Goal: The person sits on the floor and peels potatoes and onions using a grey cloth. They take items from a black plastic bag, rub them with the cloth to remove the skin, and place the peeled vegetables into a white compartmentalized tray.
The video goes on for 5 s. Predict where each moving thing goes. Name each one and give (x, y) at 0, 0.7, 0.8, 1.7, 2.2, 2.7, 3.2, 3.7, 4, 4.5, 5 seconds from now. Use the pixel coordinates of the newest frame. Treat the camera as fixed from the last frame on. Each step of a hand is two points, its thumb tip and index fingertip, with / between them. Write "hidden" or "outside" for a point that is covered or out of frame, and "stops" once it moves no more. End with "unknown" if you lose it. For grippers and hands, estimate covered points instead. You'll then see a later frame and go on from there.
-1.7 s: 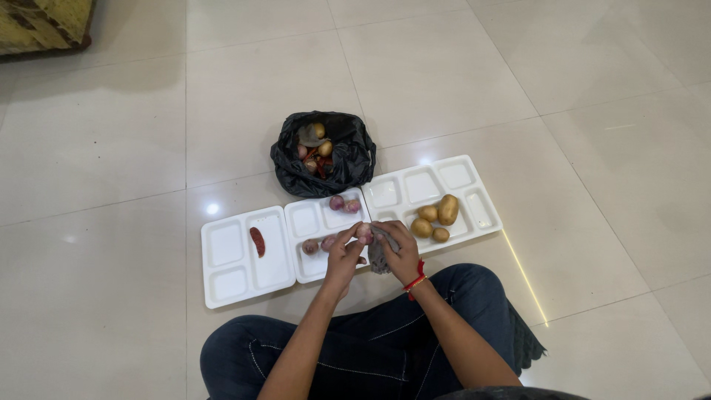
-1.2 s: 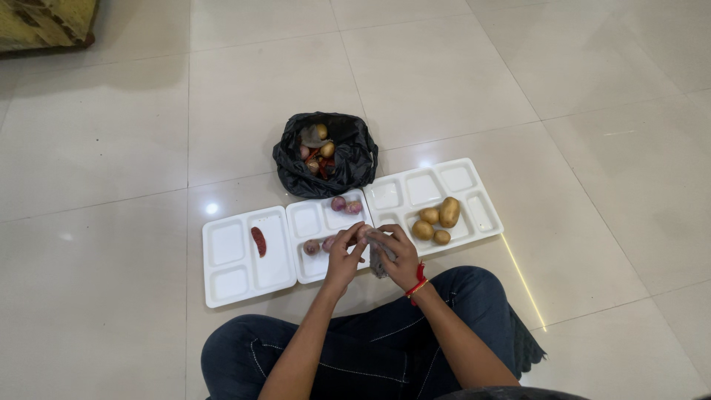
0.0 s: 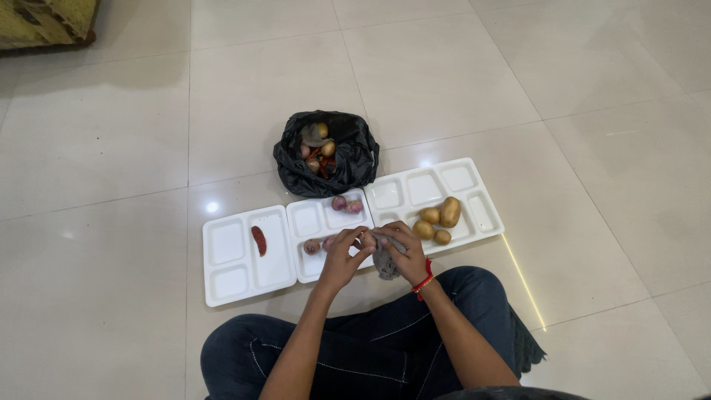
left hand: (376, 248)/(368, 226) (373, 254)/(366, 233) (375, 252)/(367, 232) (363, 234)/(366, 231) (364, 241)/(362, 224) (371, 245)/(363, 228) (375, 250)/(366, 232) (369, 243)/(364, 228) (370, 242)/(365, 228) (372, 247)/(365, 231) (374, 253)/(368, 232)

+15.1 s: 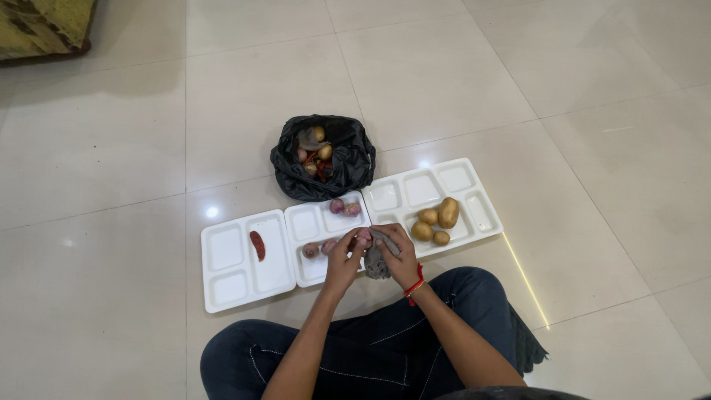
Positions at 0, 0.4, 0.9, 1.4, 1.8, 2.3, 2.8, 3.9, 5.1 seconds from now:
right hand: (378, 240)/(373, 226) (380, 242)/(374, 229) (379, 245)/(372, 232) (382, 244)/(372, 228) (379, 242)/(372, 227) (378, 254)/(367, 239) (380, 244)/(372, 230) (380, 241)/(374, 229) (377, 247)/(369, 236)

